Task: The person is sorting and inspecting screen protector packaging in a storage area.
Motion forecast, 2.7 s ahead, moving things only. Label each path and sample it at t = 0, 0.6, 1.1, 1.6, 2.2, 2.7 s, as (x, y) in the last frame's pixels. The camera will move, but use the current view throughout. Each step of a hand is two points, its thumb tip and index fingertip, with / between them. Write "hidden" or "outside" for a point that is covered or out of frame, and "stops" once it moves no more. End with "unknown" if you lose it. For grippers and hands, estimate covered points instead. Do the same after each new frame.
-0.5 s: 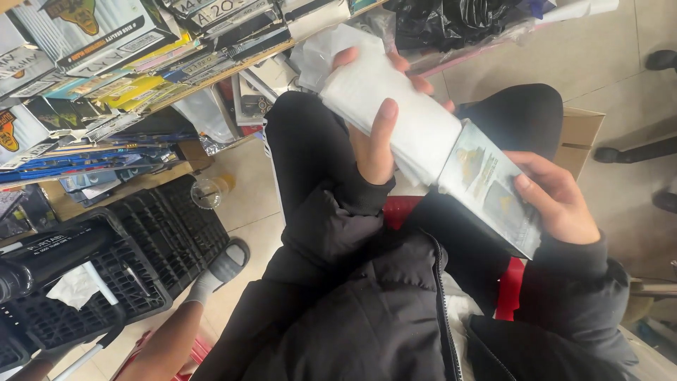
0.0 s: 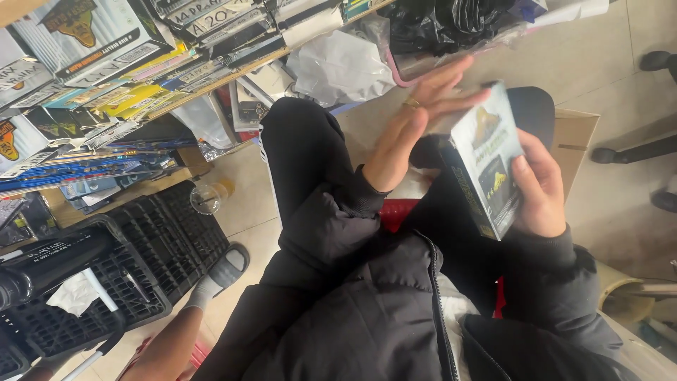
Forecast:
anti-static screen protector box: (484, 161) (471, 151) (475, 151) (331, 176) outside outside
left hand: (422, 114)/(472, 81) (445, 114)/(459, 67) (446, 123)/(483, 104) (290, 185)/(276, 162) (25, 287)/(43, 254) outside/(49, 186)
right hand: (514, 158)/(497, 130) (502, 161)/(509, 127) (503, 160)/(514, 127) (417, 175)/(410, 134) (409, 167)/(405, 158) (443, 183)/(438, 172)

